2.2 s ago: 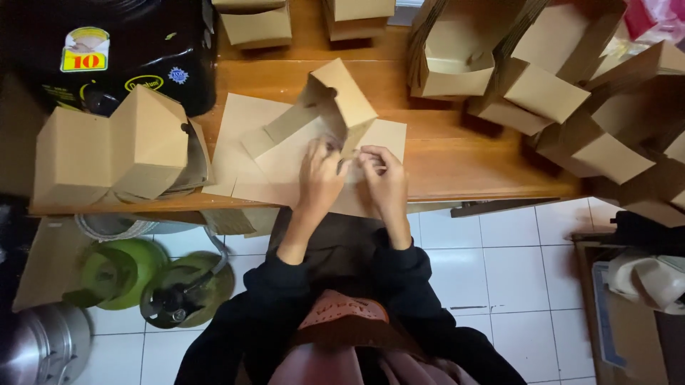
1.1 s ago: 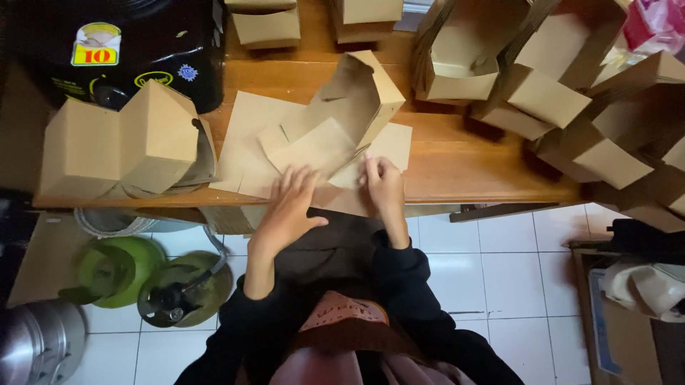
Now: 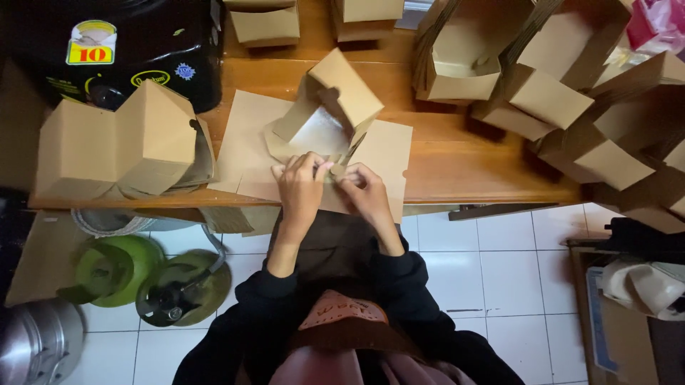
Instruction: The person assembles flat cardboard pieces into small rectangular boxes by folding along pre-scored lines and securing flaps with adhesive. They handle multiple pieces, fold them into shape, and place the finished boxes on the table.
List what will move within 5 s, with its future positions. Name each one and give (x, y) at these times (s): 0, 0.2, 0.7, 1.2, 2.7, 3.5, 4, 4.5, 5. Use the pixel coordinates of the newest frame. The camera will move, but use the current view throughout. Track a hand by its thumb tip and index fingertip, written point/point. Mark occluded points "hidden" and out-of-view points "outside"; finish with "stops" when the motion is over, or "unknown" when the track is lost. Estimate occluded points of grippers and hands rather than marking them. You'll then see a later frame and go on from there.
brown cardboard box with lid: (325, 118) (318, 129) (314, 124) (317, 126) (317, 118) (320, 116) (313, 115) (328, 103) (328, 119)
left hand: (335, 165)/(323, 168) (334, 165)/(322, 168) (331, 163)/(325, 163) (330, 162)/(327, 158) (328, 167)/(330, 152) (330, 170)/(342, 156) (344, 158)/(334, 146) (344, 152)/(341, 152) (339, 188)/(349, 163)
right hand: (337, 179)/(340, 173) (336, 183)/(339, 176) (336, 179)/(340, 174) (337, 166)/(343, 168) (340, 167)/(344, 163) (336, 163)/(344, 157) (355, 158)/(365, 148) (357, 156)/(358, 148) (363, 155)/(361, 150)

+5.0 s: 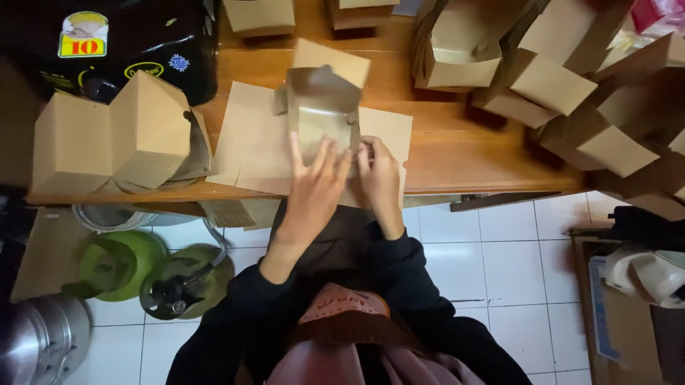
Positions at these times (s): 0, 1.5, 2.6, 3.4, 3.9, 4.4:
brown cardboard box with lid: (324, 109) (312, 116) (316, 113) (314, 113) (311, 113) (309, 118)
left hand: (337, 180)/(347, 154) (346, 147)/(367, 125) (363, 121)/(365, 117) (361, 121)/(363, 118) (356, 122)/(357, 120) (356, 128)/(359, 122)
right hand: (361, 145)/(359, 140) (375, 140)/(377, 127) (372, 131)/(370, 136) (368, 129)/(366, 139) (364, 125)/(363, 130) (361, 133)/(365, 134)

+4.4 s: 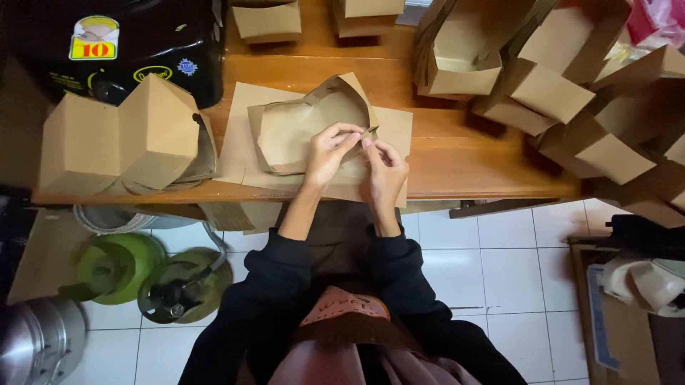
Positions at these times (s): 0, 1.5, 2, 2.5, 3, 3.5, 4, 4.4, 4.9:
brown cardboard box with lid: (314, 124) (329, 112) (324, 121) (345, 121) (354, 123) (345, 112) stops
left hand: (359, 134)/(362, 128) (373, 139)/(370, 138) (346, 123)/(347, 116) (356, 156)/(359, 129) (357, 160)/(356, 154) (352, 151)/(353, 141) (354, 136)/(349, 135) stops
right hand: (364, 139)/(368, 140) (374, 149)/(376, 139) (373, 144)/(369, 128) (356, 144)/(383, 129) (364, 140)/(399, 129) (370, 149)/(384, 140) (369, 149)/(370, 145) (368, 144)/(369, 142) (365, 142)/(369, 143)

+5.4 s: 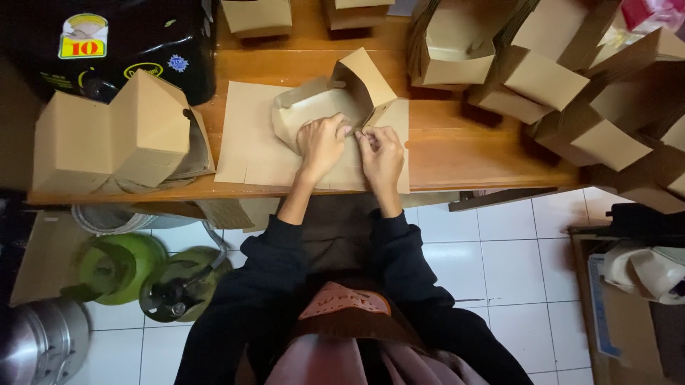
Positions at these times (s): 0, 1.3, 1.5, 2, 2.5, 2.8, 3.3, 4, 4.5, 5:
brown cardboard box with lid: (334, 104) (328, 103) (328, 101) (330, 101) (328, 102) (327, 100) (326, 101) (331, 104) (345, 119) (319, 164)
left hand: (346, 127)/(346, 126) (351, 131)/(350, 126) (351, 129)/(352, 125) (353, 128)/(352, 126) (353, 128)/(351, 126) (358, 132)/(349, 125) (352, 130)/(352, 128) (351, 131)/(350, 133) (336, 150)/(335, 119) (281, 116)/(295, 103)
right hand: (359, 135)/(363, 135) (351, 132)/(355, 129) (352, 131)/(354, 129) (351, 134)/(356, 129) (352, 133)/(353, 129) (368, 131)/(366, 120) (372, 131)/(374, 116) (402, 120)/(392, 109) (382, 146)/(416, 124) (371, 163)/(388, 143)

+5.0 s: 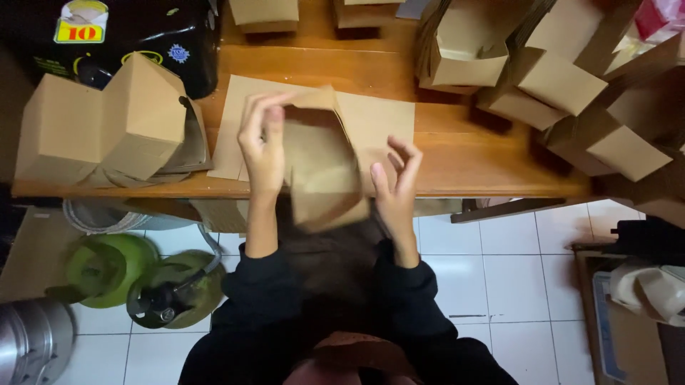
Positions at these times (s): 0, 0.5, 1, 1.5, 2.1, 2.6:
brown cardboard box with lid: (319, 160) (348, 189) (326, 149) (371, 129) (471, 140) (478, 140)
left hand: (280, 105)/(296, 94) (339, 145)/(345, 124) (280, 116)/(279, 87) (353, 167)/(331, 137) (438, 171)/(431, 138) (440, 166)/(427, 130)
right hand: (375, 164)/(393, 143) (389, 138)/(379, 126) (352, 195)/(374, 149) (385, 168)/(399, 140) (483, 179)/(515, 160) (481, 176)/(509, 161)

